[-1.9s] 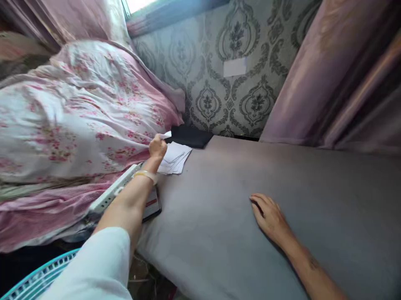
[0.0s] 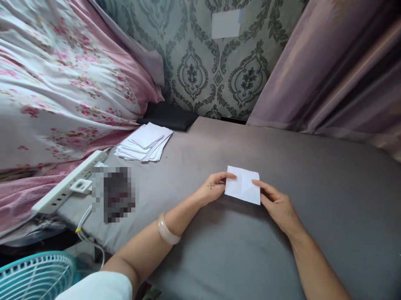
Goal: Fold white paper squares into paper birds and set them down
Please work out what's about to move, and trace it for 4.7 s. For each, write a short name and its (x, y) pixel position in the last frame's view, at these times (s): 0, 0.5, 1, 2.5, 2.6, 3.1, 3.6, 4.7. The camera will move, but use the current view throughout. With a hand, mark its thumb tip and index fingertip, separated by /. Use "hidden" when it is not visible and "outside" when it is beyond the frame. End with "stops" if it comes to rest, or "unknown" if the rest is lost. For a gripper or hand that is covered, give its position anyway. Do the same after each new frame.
left hand: (227, 189)/(238, 179) (226, 191)/(234, 188) (231, 184)/(227, 191) (227, 187)/(224, 190) (227, 186)/(223, 189) (229, 192)/(233, 196) (222, 199)/(225, 202) (239, 197)/(238, 187)
right hand: (256, 193)/(252, 181) (254, 195)/(249, 191) (251, 189)/(253, 196) (252, 189)/(255, 195) (251, 189)/(256, 194) (252, 193)/(242, 195) (232, 191)/(242, 190) (262, 197)/(256, 189)

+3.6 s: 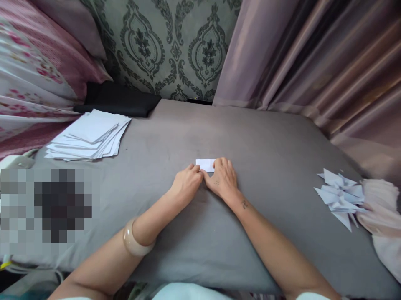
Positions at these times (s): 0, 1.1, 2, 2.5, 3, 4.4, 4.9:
left hand: (195, 180)/(199, 182) (211, 174)/(209, 166) (212, 164)/(208, 158) (204, 174)/(211, 169) (208, 167)/(206, 169) (205, 166)/(210, 165) (206, 169)/(210, 162)
right hand: (204, 170)/(213, 168) (230, 170)/(225, 165) (220, 167)/(224, 157) (222, 174)/(212, 169) (217, 166)/(217, 171) (217, 166)/(219, 166) (211, 168)/(213, 169)

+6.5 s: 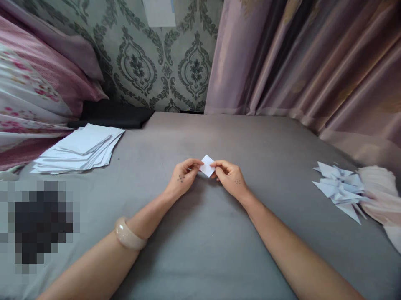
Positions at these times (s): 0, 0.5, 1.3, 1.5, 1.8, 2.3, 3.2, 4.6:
left hand: (200, 166)/(203, 164) (198, 172)/(203, 171) (201, 169)/(202, 171) (201, 168)/(201, 171) (201, 168)/(200, 172) (201, 168)/(198, 172) (198, 169)/(196, 171) (193, 179)/(198, 180)
right hand: (215, 169)/(211, 166) (210, 175)/(207, 172) (214, 169)/(213, 172) (213, 168)/(213, 172) (213, 167)/(215, 172) (212, 167)/(214, 172) (214, 169)/(216, 171) (207, 180)/(203, 176)

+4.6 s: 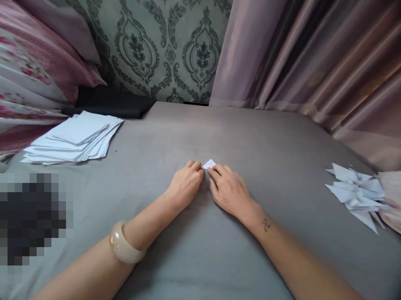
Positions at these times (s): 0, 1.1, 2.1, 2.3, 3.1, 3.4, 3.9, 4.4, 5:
white paper square: (209, 164) (211, 166) (209, 170) (208, 170) (212, 168) (213, 168) (211, 169) (216, 171) (206, 162)
left hand: (197, 176)/(202, 177) (201, 172)/(209, 171) (207, 168)/(206, 158) (207, 167)/(206, 160) (211, 164)/(212, 157) (211, 162)/(215, 157) (217, 165)/(216, 158) (219, 167)/(220, 161) (200, 152)/(204, 156)
right hand: (212, 179)/(208, 174) (217, 173)/(211, 171) (214, 168)/(217, 158) (214, 169)/(214, 160) (221, 162)/(217, 160) (222, 161)/(217, 160) (218, 166)/(218, 160) (217, 165)/(218, 160) (214, 166)/(214, 165)

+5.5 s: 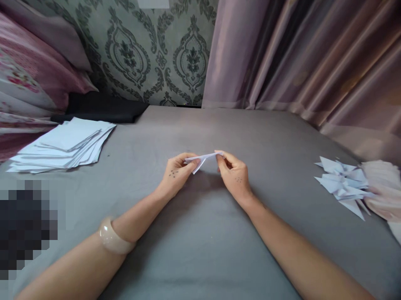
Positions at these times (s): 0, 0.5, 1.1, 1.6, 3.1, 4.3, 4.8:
white paper square: (202, 160) (206, 165) (205, 162) (202, 165) (208, 161) stops
left hand: (202, 160)/(202, 161) (203, 169)/(210, 163) (205, 166)/(204, 166) (196, 158)/(192, 157) (206, 171)/(203, 175) (207, 169)/(204, 170) (207, 170)/(204, 170)
right hand: (217, 155)/(214, 152) (205, 166)/(214, 147) (200, 169)/(206, 160) (212, 161)/(217, 151) (220, 175)/(217, 180) (221, 174)/(219, 179) (221, 174)/(222, 177)

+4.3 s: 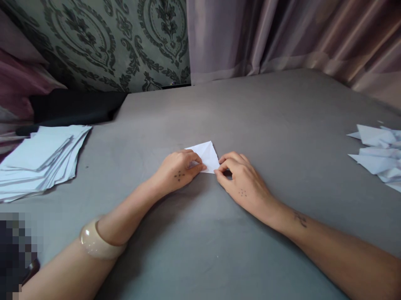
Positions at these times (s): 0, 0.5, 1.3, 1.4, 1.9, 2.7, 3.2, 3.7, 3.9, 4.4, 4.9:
left hand: (204, 166)/(201, 167) (204, 167)/(201, 167) (204, 167)/(202, 167) (205, 168)/(203, 167) (196, 158)/(202, 152) (192, 168)/(198, 169) (200, 164)/(201, 163) (195, 174)/(200, 169) (193, 165)/(191, 168) (194, 168)/(192, 168) (197, 163)/(199, 142)
right hand: (223, 170)/(221, 177) (222, 170)/(224, 174) (218, 181)/(203, 182) (217, 183)/(207, 183) (215, 184)/(208, 179) (212, 187)/(203, 173) (214, 188)/(204, 178) (213, 187)/(203, 173) (214, 186)/(203, 172) (215, 182)/(204, 177) (217, 182)/(204, 179)

